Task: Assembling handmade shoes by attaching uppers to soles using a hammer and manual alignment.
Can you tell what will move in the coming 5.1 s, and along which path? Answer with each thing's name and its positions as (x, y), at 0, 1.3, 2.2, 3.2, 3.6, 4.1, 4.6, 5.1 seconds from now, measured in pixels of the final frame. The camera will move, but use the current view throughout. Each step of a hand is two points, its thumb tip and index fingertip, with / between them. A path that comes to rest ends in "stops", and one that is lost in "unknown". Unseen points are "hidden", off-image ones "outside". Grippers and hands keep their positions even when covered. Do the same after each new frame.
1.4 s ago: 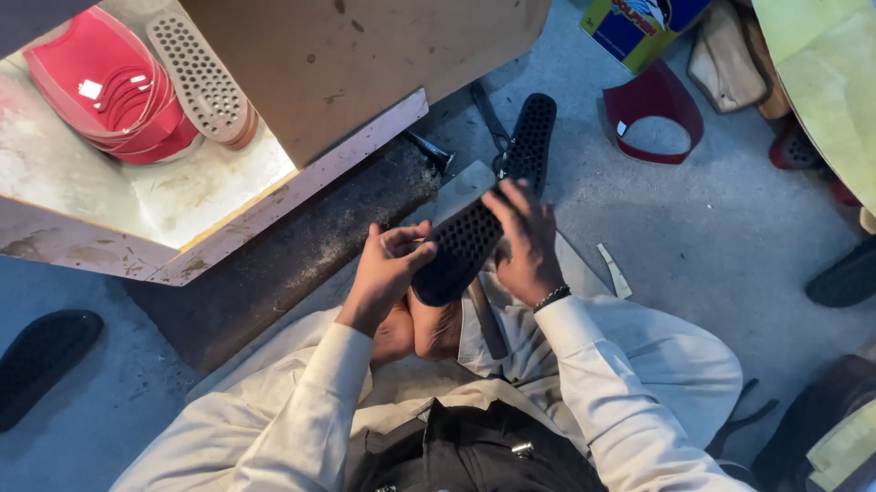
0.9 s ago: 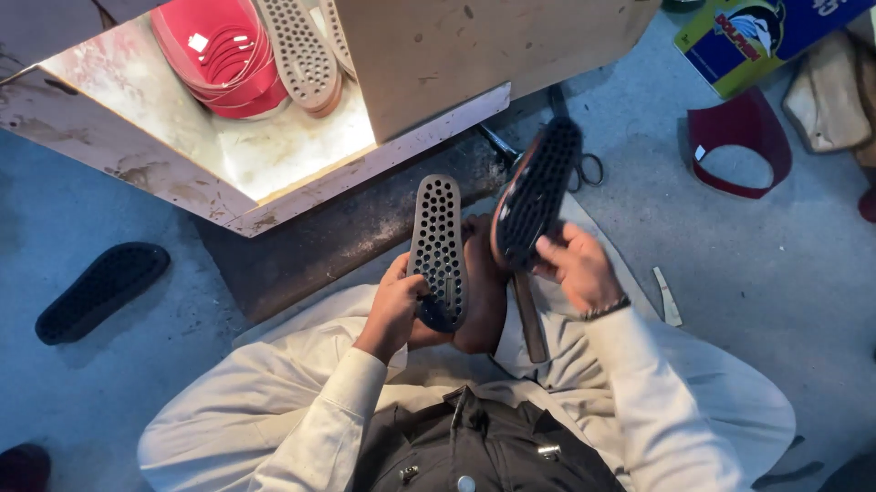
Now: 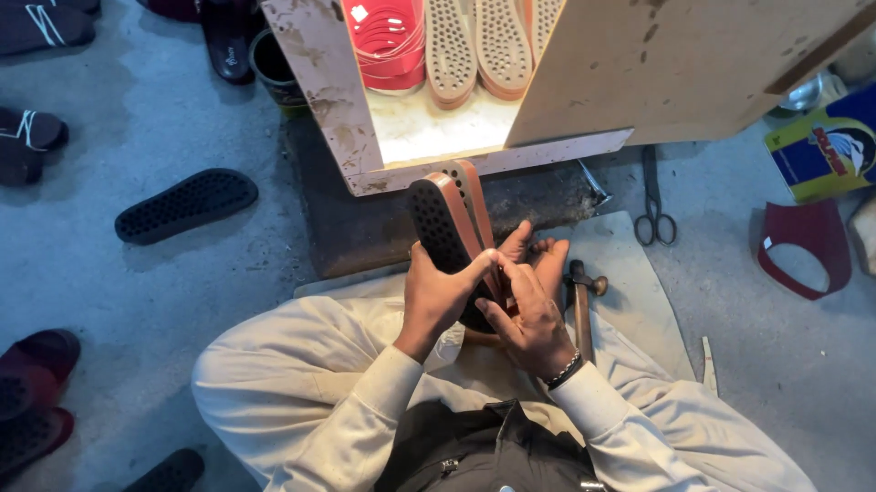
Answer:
black perforated sole: (446, 246) (520, 101) hidden (498, 106) (498, 106) (498, 106) hidden hidden
black perforated sole: (475, 221) hidden hidden (478, 134) (478, 134) (478, 134) (478, 134) hidden
brown sliding box panel: (671, 68) (671, 68) (671, 68) (671, 68) (671, 68) (671, 68) (599, 93) (423, 76)
left hand: (497, 253)/(437, 233) (519, 124)/(522, 92) (509, 112)/(540, 93) (499, 239)/(500, 231) (515, 312)/(513, 299) (582, 300)/(587, 276) (533, 273)/(535, 244) (554, 287)/(552, 261)
right hand: (483, 299)/(500, 251) (491, 301)/(517, 259) (492, 301)/(518, 258) (495, 291)/(514, 252) (515, 278)/(520, 260) (597, 259)/(589, 253) (483, 164)/(556, 92) (521, 241)/(507, 241)

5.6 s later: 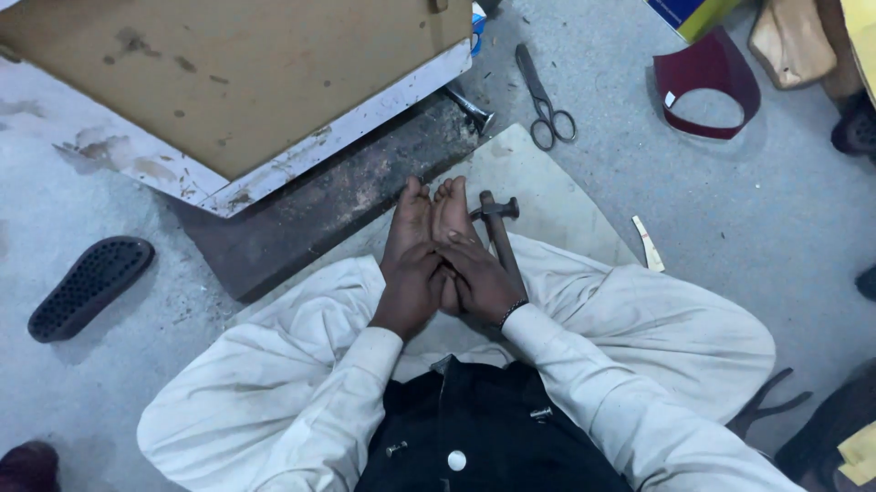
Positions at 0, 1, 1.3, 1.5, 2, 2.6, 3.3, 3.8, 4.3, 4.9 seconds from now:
wooden-handled hammer: (501, 242) (518, 217) (518, 236) (516, 257) (524, 256) (547, 231) (538, 223) stops
maroon shoe upper: (706, 79) (706, 79) (706, 79) (706, 79) (706, 79) (711, 78) (432, 178) (373, 227) (351, 245) (291, 251)
left hand: (450, 228)/(461, 217) (482, 399)/(484, 371) (496, 405)/(497, 384) (507, 374)/(509, 353) (536, 269)/(511, 257) (551, 244)/(529, 229) (410, 237)/(417, 225) (353, 271)/(365, 269) (304, 264)/(331, 267) (220, 289)/(227, 276)
right hand: (451, 271)/(434, 247) (520, 238)/(513, 219) (522, 258)/(513, 235) (529, 285)/(521, 261) (574, 221)/(573, 206) (658, 149)/(657, 137) (444, 267)/(442, 249) (394, 302)/(386, 293) (346, 301)/(336, 285) (277, 311)/(260, 302)

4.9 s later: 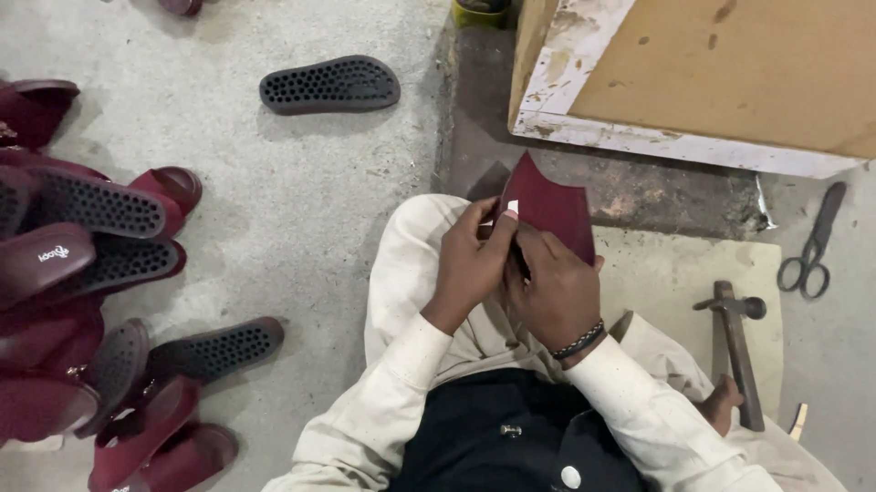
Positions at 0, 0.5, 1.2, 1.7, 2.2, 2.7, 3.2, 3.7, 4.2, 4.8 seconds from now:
black perforated sole: (215, 353) (215, 353) (215, 353) (215, 353) (215, 353) (208, 346) (288, 302) (460, 283) (664, 303) (838, 342)
maroon shoe upper: (550, 212) (533, 201) (523, 196) (537, 198) (537, 198) (537, 198) (537, 198) (537, 198) (544, 195) (852, 272)
left hand: (510, 210)/(500, 196) (483, 197)/(490, 182) (493, 232)/(478, 201) (447, 294)/(454, 285) (323, 349)/(321, 341) (235, 344)/(244, 350) (319, 306)/(299, 325) (471, 346)/(430, 282) (575, 275)/(575, 257) (859, 359)/(872, 343)
right hand: (517, 258)/(512, 239) (496, 252)/(501, 234) (514, 249)/(508, 225) (451, 290)/(441, 271) (349, 370)/(327, 353) (337, 380)/(320, 357) (352, 342)/(345, 317) (492, 311)/(486, 275) (667, 344)/(682, 304) (821, 369)/(830, 360)

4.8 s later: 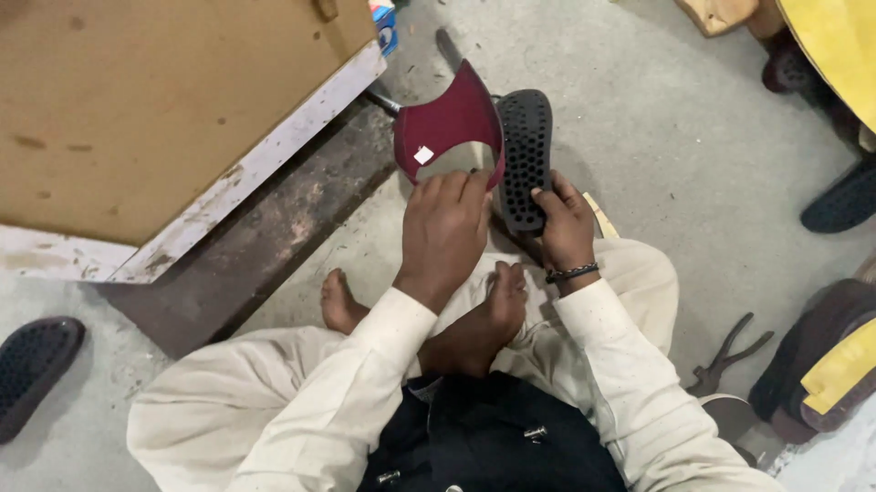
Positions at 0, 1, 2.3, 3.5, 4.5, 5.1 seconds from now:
black perforated sole: (523, 160) (569, 157) stops
brown sliding box panel: (164, 102) (164, 102) (164, 102) (164, 102) (164, 102) (145, 132)
wooden-handled hammer: (526, 247) (526, 247) (489, 302) (496, 292) (458, 277) (458, 277)
maroon shoe upper: (450, 126) (518, 112) stops
left hand: (490, 197)/(485, 177) (515, 224)/(509, 203) (430, 412)/(420, 394) (453, 383)/(439, 374) (382, 351)/(382, 334) (293, 340)/(299, 340)
right hand: (532, 190)/(543, 169) (559, 197)/(595, 176) (506, 286)/(493, 250) (497, 296)/(494, 262) (371, 323)/(379, 309) (262, 182)/(143, 116)

